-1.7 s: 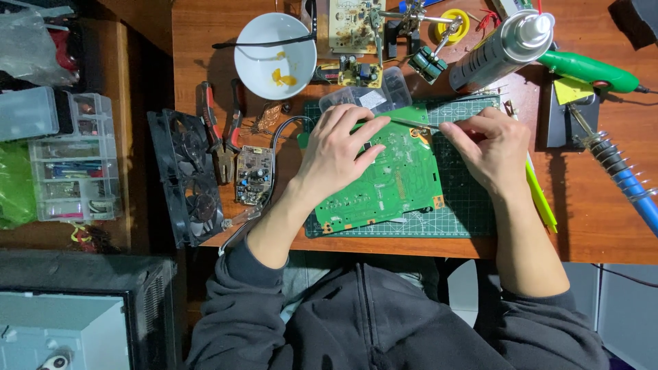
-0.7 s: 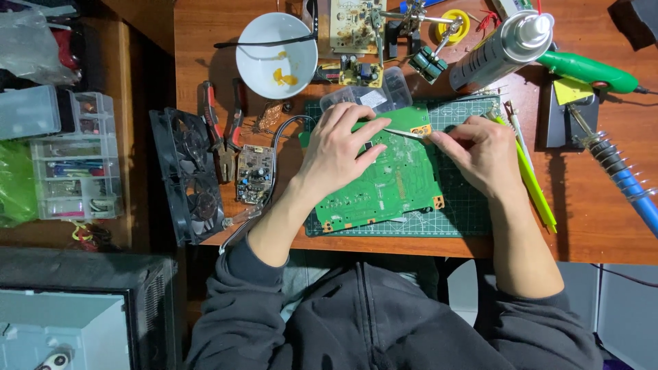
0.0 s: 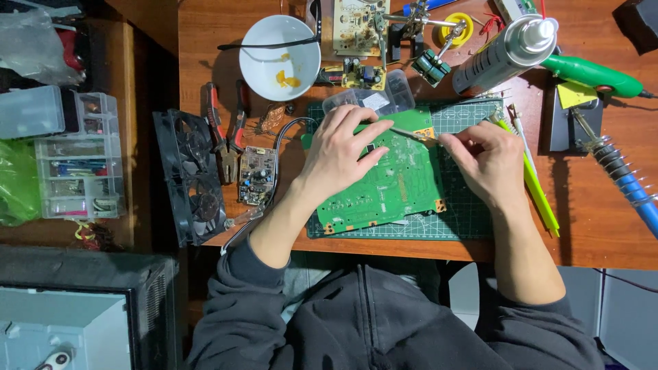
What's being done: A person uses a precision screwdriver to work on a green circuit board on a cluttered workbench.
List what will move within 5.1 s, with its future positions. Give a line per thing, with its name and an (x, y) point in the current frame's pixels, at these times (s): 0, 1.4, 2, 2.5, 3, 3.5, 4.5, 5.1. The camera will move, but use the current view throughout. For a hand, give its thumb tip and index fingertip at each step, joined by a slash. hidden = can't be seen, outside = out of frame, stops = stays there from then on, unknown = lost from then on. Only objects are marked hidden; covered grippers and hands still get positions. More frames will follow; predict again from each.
red-handled precision screwdriver: (428, 141) (422, 144) (420, 142) (420, 144) (419, 143) (422, 145) (460, 123) (443, 142)
right hand: (443, 137)/(454, 149) (433, 145)/(446, 163) (431, 144)/(443, 163) (432, 145)/(445, 165) (432, 144)/(447, 168) (436, 142)/(454, 171) (474, 127)/(501, 165) (458, 139)/(473, 164)

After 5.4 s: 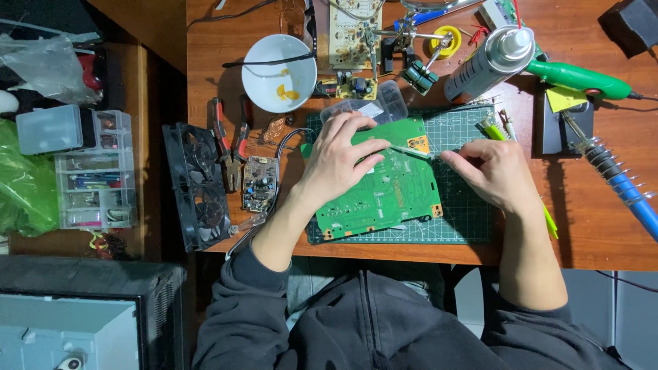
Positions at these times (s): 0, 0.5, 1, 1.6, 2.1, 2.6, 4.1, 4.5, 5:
red-handled precision screwdriver: (430, 156) (431, 154) (430, 159) (432, 162) (453, 168) (453, 185) (440, 187) stops
left hand: (383, 154)/(384, 144) (381, 156)/(386, 118) (381, 155)/(385, 128) (382, 150)/(385, 146) (391, 157)/(394, 149) (378, 147)/(378, 131) (378, 150)/(376, 138) (377, 151)/(377, 140) (378, 150)/(378, 146)
right hand: (446, 152)/(463, 172) (445, 153)/(466, 167) (440, 160)/(463, 173) (445, 156)/(446, 156) (417, 153)/(402, 157) (415, 163)/(416, 164) (411, 156)/(421, 175) (409, 159)/(419, 177) (406, 160)/(413, 175)

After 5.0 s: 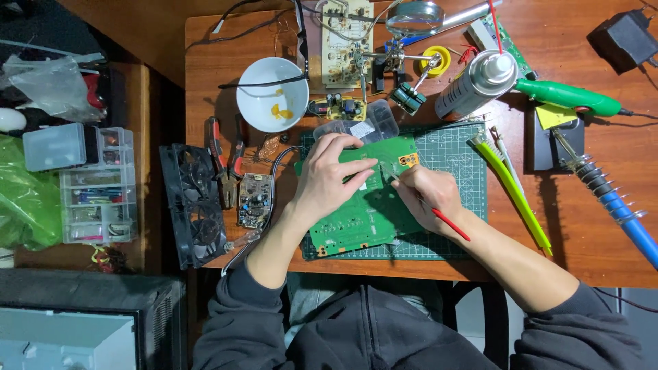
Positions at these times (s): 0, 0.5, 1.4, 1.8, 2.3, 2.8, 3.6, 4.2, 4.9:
red-handled precision screwdriver: (429, 207) (433, 207) (430, 206) (433, 206) (434, 205) (433, 204) (445, 204) (442, 216) (446, 209)
right hand: (397, 178)/(405, 192) (401, 177)/(412, 194) (398, 176)/(408, 193) (401, 176)/(411, 192) (402, 176)/(411, 191) (401, 176)/(410, 190) (412, 176)/(418, 194) (405, 190)/(417, 209) (412, 182)/(420, 201)

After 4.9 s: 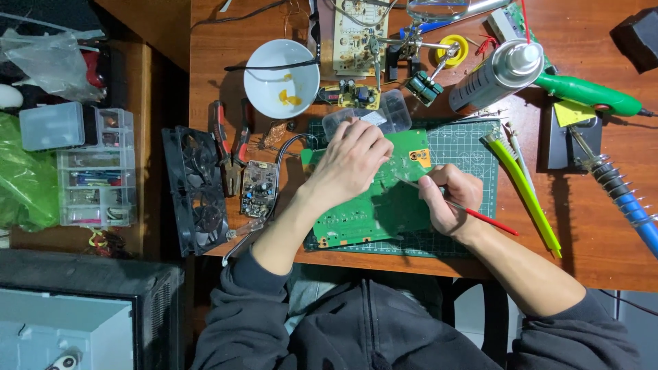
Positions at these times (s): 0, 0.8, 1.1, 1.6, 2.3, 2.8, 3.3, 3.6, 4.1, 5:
red-handled precision screwdriver: (456, 206) (460, 203) (461, 202) (461, 201) (452, 209) (463, 200) (465, 190) (452, 188) (455, 179) (461, 177)
left hand: (389, 154)/(379, 155) (392, 156)/(380, 156) (391, 156)/(381, 155) (386, 152)/(379, 153) (384, 151)/(392, 147) (371, 160)/(385, 165) (365, 149)/(381, 149) (370, 142)/(374, 121) (377, 146)/(378, 119) (396, 186)/(392, 142)
right hand: (423, 177)/(429, 196) (426, 172)/(431, 191) (427, 169)/(431, 188) (426, 169)/(430, 188) (415, 176)/(421, 190) (434, 166)/(438, 184) (440, 161)/(431, 177) (425, 157)/(436, 164) (423, 164)/(444, 172) (427, 163)/(445, 170)

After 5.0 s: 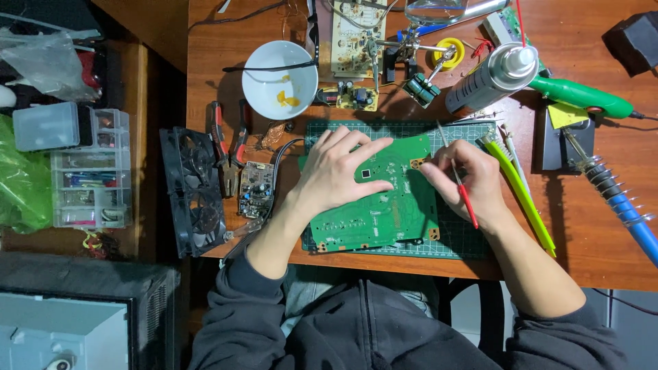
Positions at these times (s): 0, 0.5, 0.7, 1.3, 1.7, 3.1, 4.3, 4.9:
red-handled precision screwdriver: (458, 178) (450, 214) (442, 220) (438, 219) (437, 219) (433, 227) stops
right hand: (424, 164)/(443, 171) (428, 190)/(429, 201) (423, 195)/(431, 214) (419, 191)/(428, 211) (419, 192)/(429, 213) (416, 198)/(422, 215) (415, 200)/(419, 212) (411, 200)/(414, 211)

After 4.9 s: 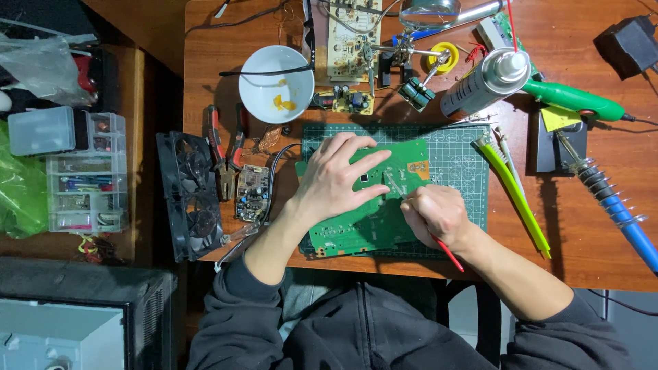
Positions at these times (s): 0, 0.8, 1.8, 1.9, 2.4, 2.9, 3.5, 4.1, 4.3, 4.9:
left hand: (387, 188)/(385, 156) (386, 168)/(384, 167) (391, 168)/(380, 167) (392, 168)/(380, 168) (390, 167)/(379, 168) (382, 159)/(379, 162) (373, 162)/(385, 172) (371, 162)/(373, 177) (368, 163)/(374, 174) (365, 165)/(374, 172)
right hand: (407, 202)/(411, 214) (417, 198)/(428, 221) (416, 199)/(428, 220) (417, 199)/(428, 220) (415, 198)/(429, 220) (416, 200)/(428, 221) (416, 199)/(428, 221) (414, 196)/(424, 215) (412, 194)/(420, 213) (409, 199)/(414, 212)

